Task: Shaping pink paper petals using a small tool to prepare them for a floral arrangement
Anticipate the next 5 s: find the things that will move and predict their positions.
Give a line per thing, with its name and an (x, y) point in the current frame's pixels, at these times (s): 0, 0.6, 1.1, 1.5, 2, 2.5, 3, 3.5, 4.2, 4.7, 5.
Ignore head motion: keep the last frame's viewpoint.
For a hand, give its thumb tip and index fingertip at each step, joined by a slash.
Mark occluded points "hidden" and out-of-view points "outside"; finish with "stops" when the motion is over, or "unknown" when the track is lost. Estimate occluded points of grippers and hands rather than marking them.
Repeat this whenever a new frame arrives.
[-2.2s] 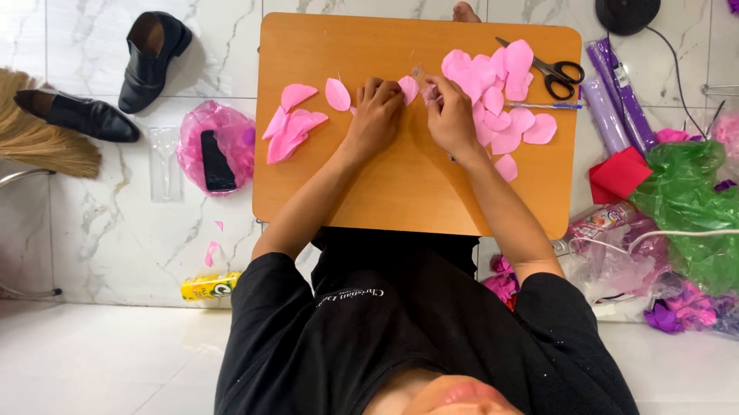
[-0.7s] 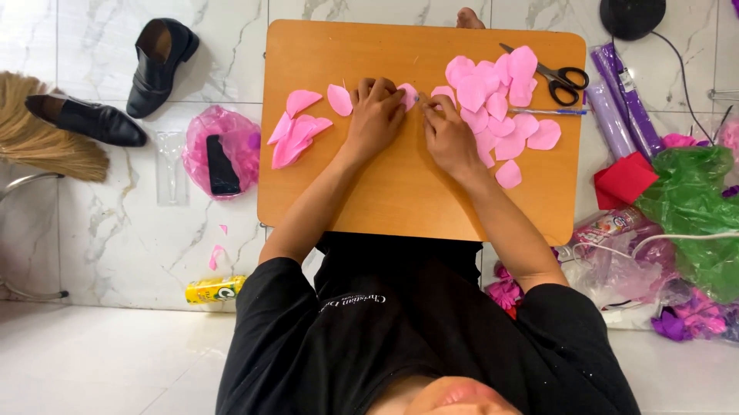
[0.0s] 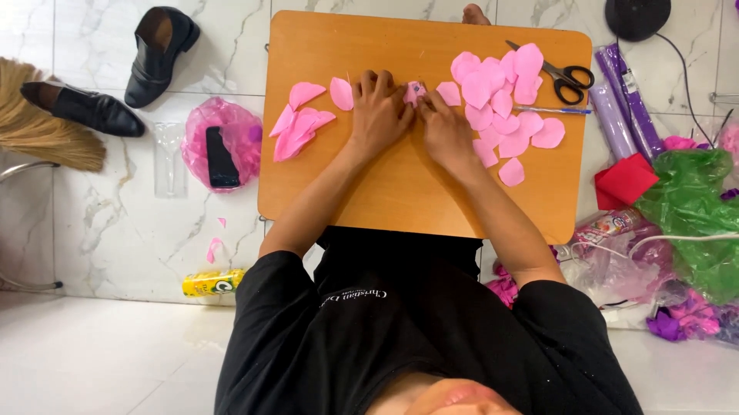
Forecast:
small metal shaping tool: (418, 92) (426, 97) (433, 80) (423, 92) (423, 97) (428, 88) (415, 95) (414, 103) (419, 100) (424, 107) (426, 112)
left hand: (409, 103)/(403, 92) (409, 100)/(401, 93) (404, 99)/(417, 92) (410, 99)/(405, 103) (409, 97)/(406, 100) (396, 103)/(403, 97) (400, 100)/(405, 100) (398, 106)/(406, 99) (408, 101)/(397, 108) stops
right hand: (428, 116)/(419, 102) (431, 118)/(424, 108) (438, 102)/(432, 86) (429, 112)/(422, 97) (430, 116)/(425, 115) (437, 107)/(428, 95) (424, 111)/(416, 106) (421, 114)/(411, 106) (426, 118)/(424, 119) (439, 130)/(434, 136) (434, 133)/(429, 131)

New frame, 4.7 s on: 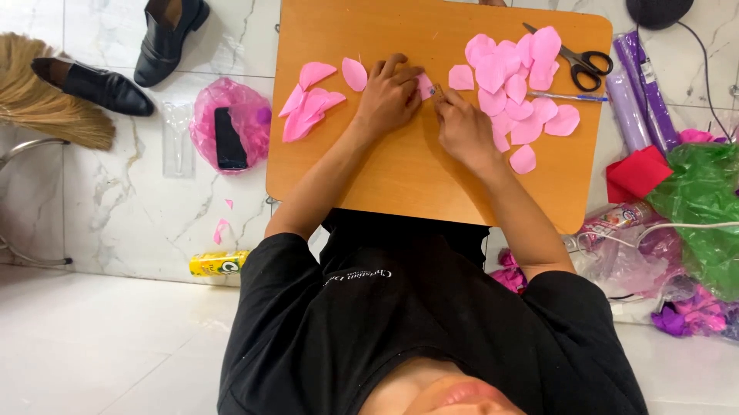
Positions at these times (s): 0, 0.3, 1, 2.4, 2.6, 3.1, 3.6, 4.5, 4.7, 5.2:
small metal shaping tool: (435, 92) (437, 97) (429, 83) (430, 105) (431, 111) (422, 87) (431, 94) (421, 100) (421, 106) (445, 88)
left hand: (417, 88)/(412, 89) (418, 89)/(412, 90) (418, 86)/(409, 88) (414, 83)/(408, 90) (415, 82)/(403, 87) stops
right hand: (450, 117)/(445, 123) (445, 119)/(440, 118) (436, 98)/(431, 98) (437, 126)/(434, 127) (442, 130)/(435, 129) (428, 106)/(424, 103) (441, 119)/(435, 117) (426, 120)/(422, 116) (424, 128)/(421, 125) (447, 113)/(446, 91)

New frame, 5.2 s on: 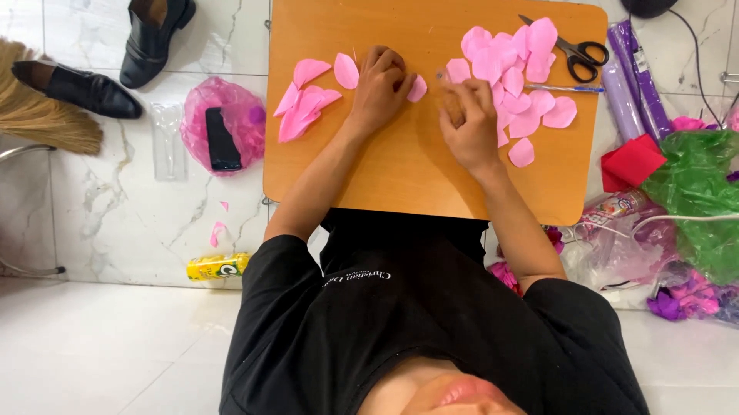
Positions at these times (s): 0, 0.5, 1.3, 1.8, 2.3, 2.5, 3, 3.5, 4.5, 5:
small metal shaping tool: (443, 83) (425, 56) (436, 53) (451, 47) (432, 59) (429, 64) (424, 61) (429, 68) (420, 72) (429, 88)
pink paper petal: (417, 88) (412, 91) (451, 75) (457, 72) hidden hidden hidden (471, 80) stops
pink paper petal: (345, 70) (349, 73) (355, 78) (417, 80) (418, 65) (416, 63) (421, 65) (422, 65) (415, 80) (414, 84)
left hand: (414, 72)/(397, 88) (377, 50)/(381, 44) (350, 80)/(358, 56) (413, 95)/(412, 93) (407, 74)/(412, 70) (410, 67)/(408, 70) (419, 67)/(415, 61) (414, 69)/(409, 66) (416, 67)/(406, 75) (413, 74)/(410, 78)
right hand: (446, 108)/(445, 87) (425, 90)/(431, 77) (431, 83)/(440, 66) (444, 74)/(462, 43) (439, 85)/(439, 54) (434, 86)/(432, 63) (424, 80)/(427, 65) (438, 94)/(431, 72) (428, 91)/(416, 84) (435, 104)/(425, 98)

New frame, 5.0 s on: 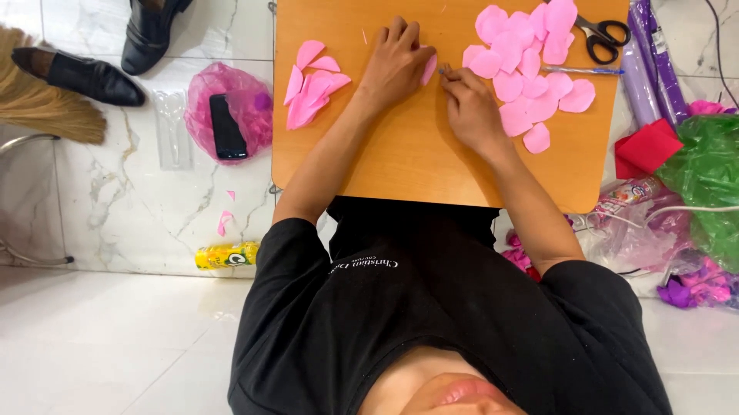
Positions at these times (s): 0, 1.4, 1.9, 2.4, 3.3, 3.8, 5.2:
small metal shaping tool: (445, 71) (457, 61) (441, 52) (436, 55) (436, 50) (430, 59) (434, 56)
left hand: (428, 56)/(424, 61) (425, 54)/(406, 60) (428, 60)/(427, 62) (432, 62)/(426, 63) (406, 62)/(423, 59) (411, 55)/(416, 55) (422, 68)/(424, 54)
right hand: (450, 88)/(439, 82) (463, 81)/(453, 62) (447, 72)/(437, 55) (444, 74)/(433, 58) (453, 69)/(432, 53) (456, 74)/(428, 66) (464, 86)/(432, 59)

